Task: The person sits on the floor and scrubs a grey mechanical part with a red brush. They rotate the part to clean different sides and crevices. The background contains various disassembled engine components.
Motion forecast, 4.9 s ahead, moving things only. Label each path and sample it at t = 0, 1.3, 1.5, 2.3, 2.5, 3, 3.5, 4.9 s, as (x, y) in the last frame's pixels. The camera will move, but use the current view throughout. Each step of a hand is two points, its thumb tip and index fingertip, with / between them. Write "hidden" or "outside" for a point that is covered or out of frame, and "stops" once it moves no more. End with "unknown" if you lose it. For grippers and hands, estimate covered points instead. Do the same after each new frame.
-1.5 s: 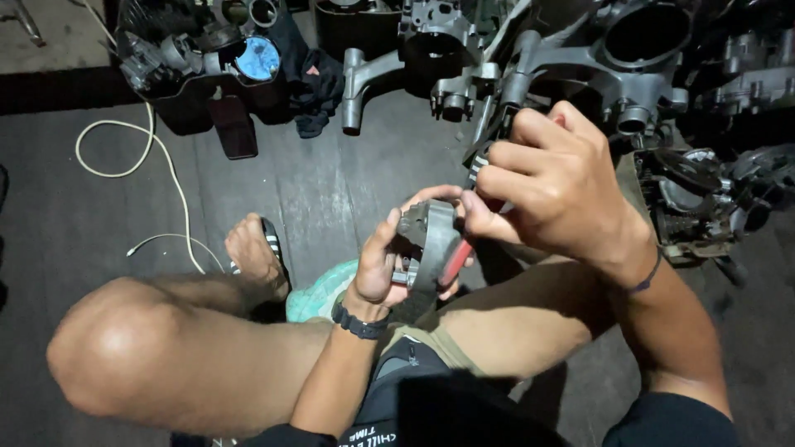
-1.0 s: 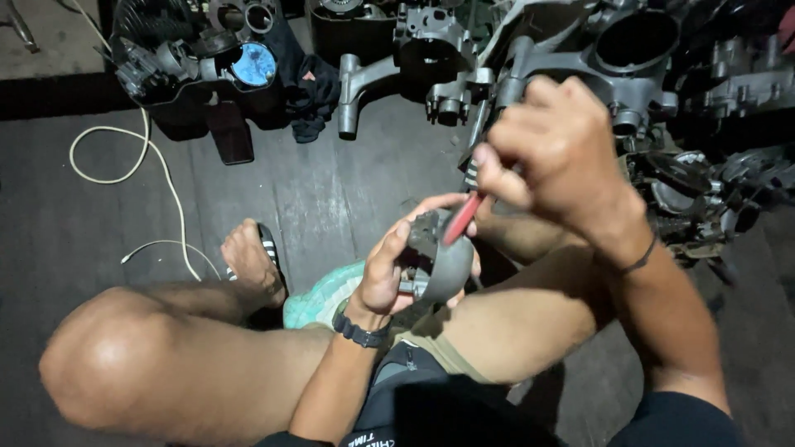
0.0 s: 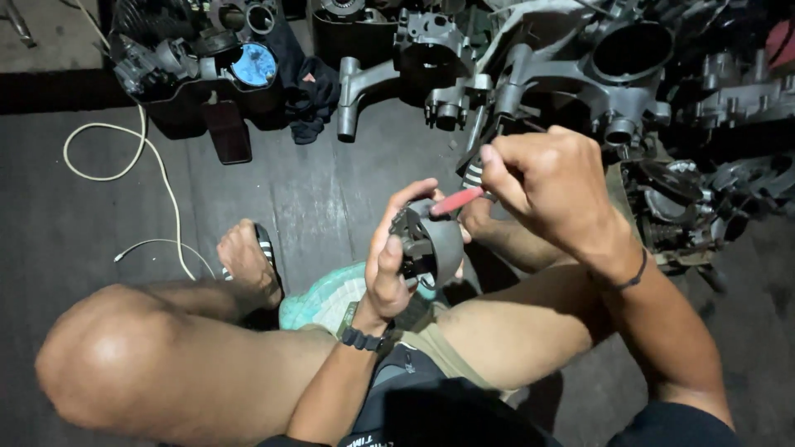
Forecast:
grey metal housing: (431, 245) (417, 235) (428, 238) (420, 235) (425, 237) (418, 234) (426, 239) (418, 238)
red brush: (470, 195) (461, 192) (444, 204) (474, 191) (447, 198) (487, 190) (443, 201) (475, 218)
left hand: (386, 237)/(431, 180) (371, 215)/(415, 167) (390, 219)/(433, 174) (381, 218)/(427, 169) (387, 217)/(429, 171) (378, 212)/(426, 170) (387, 214)/(432, 173) (376, 218)/(429, 169)
right hand: (483, 152)/(501, 187) (497, 201)/(488, 188) (469, 217)/(469, 202) (511, 200)/(499, 187) (478, 206)/(474, 196) (523, 199)/(512, 188) (472, 210)/(470, 198) (502, 228)/(499, 222)

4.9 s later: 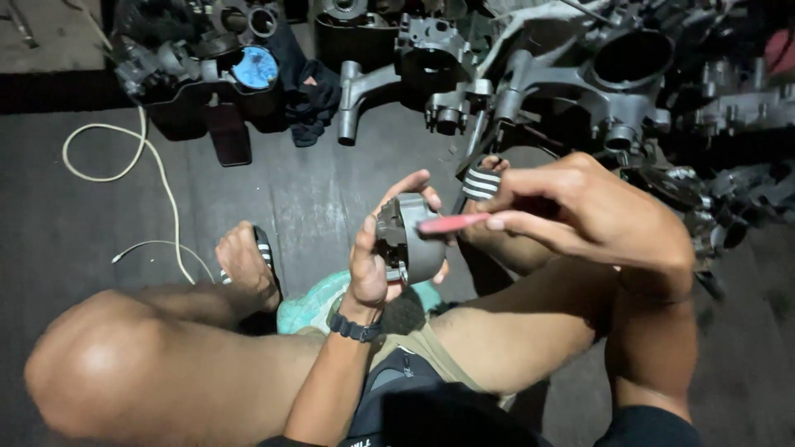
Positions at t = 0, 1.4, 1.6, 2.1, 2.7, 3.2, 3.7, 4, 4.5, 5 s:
grey metal housing: (412, 240) (418, 248) (425, 254) (431, 263) (440, 268) (434, 264) (439, 270) (442, 270) (428, 263) (424, 251)
red brush: (470, 220) (454, 235) (464, 220) (459, 252) (467, 233) (452, 289) (470, 240) (473, 241) (448, 288) (459, 251)
left hand: (371, 220)/(423, 169) (382, 230)/(442, 185) (390, 237)/(454, 191) (400, 253)/(459, 201) (409, 255)/(460, 210) (413, 253)/(456, 213) (409, 256)/(466, 212) (411, 254)/(467, 216) (405, 243)/(460, 202) (386, 224)/(455, 186)
right hand: (497, 229)/(494, 223) (478, 220)/(485, 210) (477, 187)/(502, 188) (477, 193)/(502, 206) (480, 169)/(501, 184) (448, 227)/(490, 239) (486, 177)/(520, 197) (479, 174)/(516, 193) (447, 223)/(481, 236) (469, 188)/(508, 208)

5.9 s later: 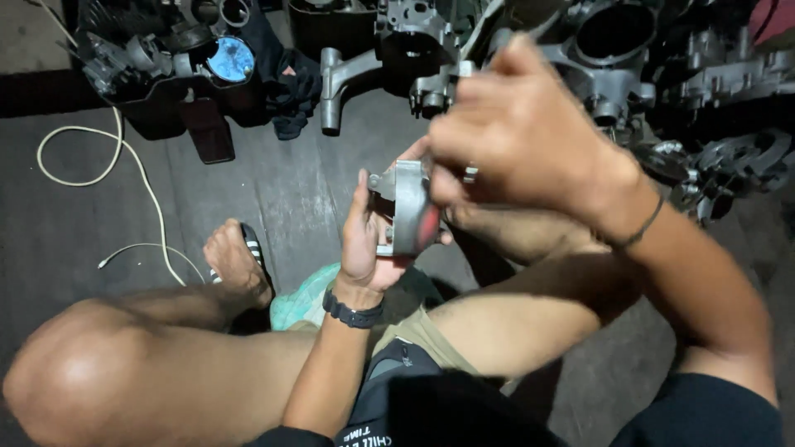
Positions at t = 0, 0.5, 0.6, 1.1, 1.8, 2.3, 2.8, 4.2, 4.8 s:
grey metal housing: (406, 209) (408, 188) (409, 184) (413, 181) (412, 191) stops
red brush: (431, 217) (454, 179) (440, 201) (447, 163) (467, 180) (442, 212) (444, 194) (450, 198) (443, 201)
left hand: (363, 171)/(425, 141) (361, 148)/(423, 117) (362, 145)/(424, 118) (361, 143)/(414, 120) (367, 167)/(407, 157) (377, 164)/(398, 156) (372, 168)/(401, 161) stops
right hand: (433, 148)/(453, 146) (472, 103)/(511, 130) (447, 133)/(491, 151) (467, 87)/(503, 118) (471, 146)/(504, 141) (451, 216)/(474, 192) (455, 190)/(479, 169) (475, 190)/(484, 173) (466, 198)/(482, 191)

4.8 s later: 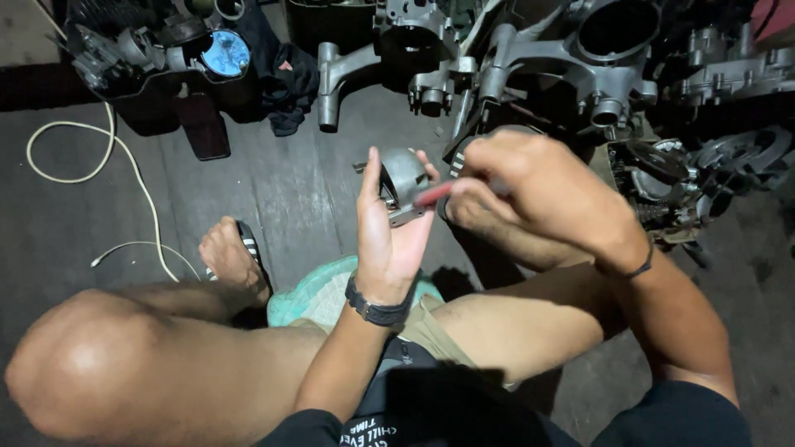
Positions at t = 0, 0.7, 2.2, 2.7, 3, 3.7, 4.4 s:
red brush: (441, 191) (431, 193) (434, 210) (435, 198) (418, 225) (407, 227) (451, 193)
left hand: (372, 153)/(398, 153) (375, 151)/(400, 149) (376, 158)/(387, 146) (385, 161)/(394, 148) (387, 164)/(398, 154) (368, 164)/(401, 156) (363, 166)/(367, 149)
right hand: (464, 187)/(481, 180) (459, 187)/(459, 166) (469, 206)/(447, 203) (469, 197)/(452, 197) (453, 221)/(440, 226) (420, 226)/(431, 214) (458, 184)/(488, 180)

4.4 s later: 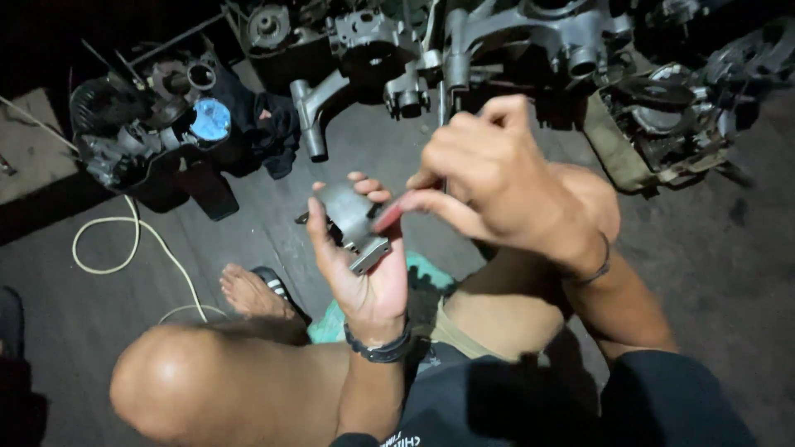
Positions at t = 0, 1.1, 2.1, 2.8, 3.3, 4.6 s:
grey metal housing: (352, 221) (375, 221) (368, 226) (370, 225) (375, 223) (387, 217)
red brush: (395, 211) (408, 245) (398, 233) (387, 253) (391, 248) (412, 219)
left hand: (316, 206)/(318, 188) (339, 207)/(341, 186) (335, 209)/(335, 192) (335, 209)/(344, 188) (342, 207)/(343, 188) (357, 197)/(352, 180)
right hand: (400, 200)/(426, 188) (409, 232)/(430, 229) (399, 224)/(419, 217) (388, 246)/(412, 236) (389, 237)/(407, 229) (413, 215)/(430, 213)

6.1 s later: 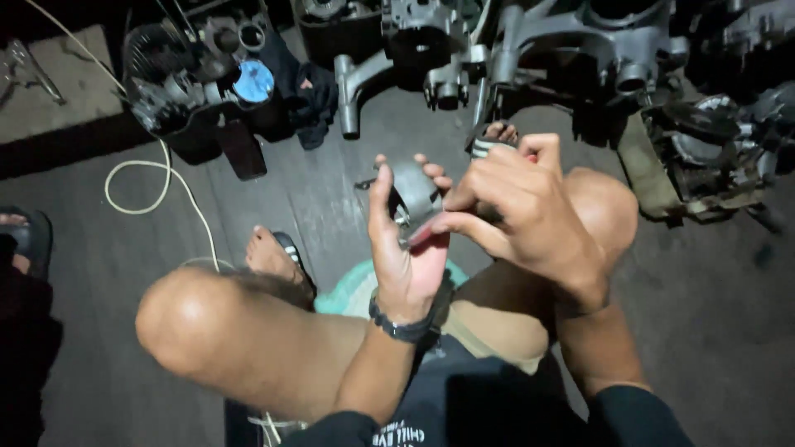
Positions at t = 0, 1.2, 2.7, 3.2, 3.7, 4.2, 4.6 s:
red brush: (427, 230) (453, 202) (434, 237) (436, 235) (442, 230) (446, 231) (468, 207)
left hand: (387, 174)/(387, 158) (380, 172)/(378, 153) (404, 180)/(410, 163) (401, 177)/(426, 163) (399, 175)/(426, 160) stops
right hand: (434, 223)/(454, 217) (455, 197)/(482, 191) (437, 233)/(447, 233) (441, 233)/(450, 233) (448, 234)/(461, 227) (451, 231)/(466, 225) (473, 203)/(494, 197)

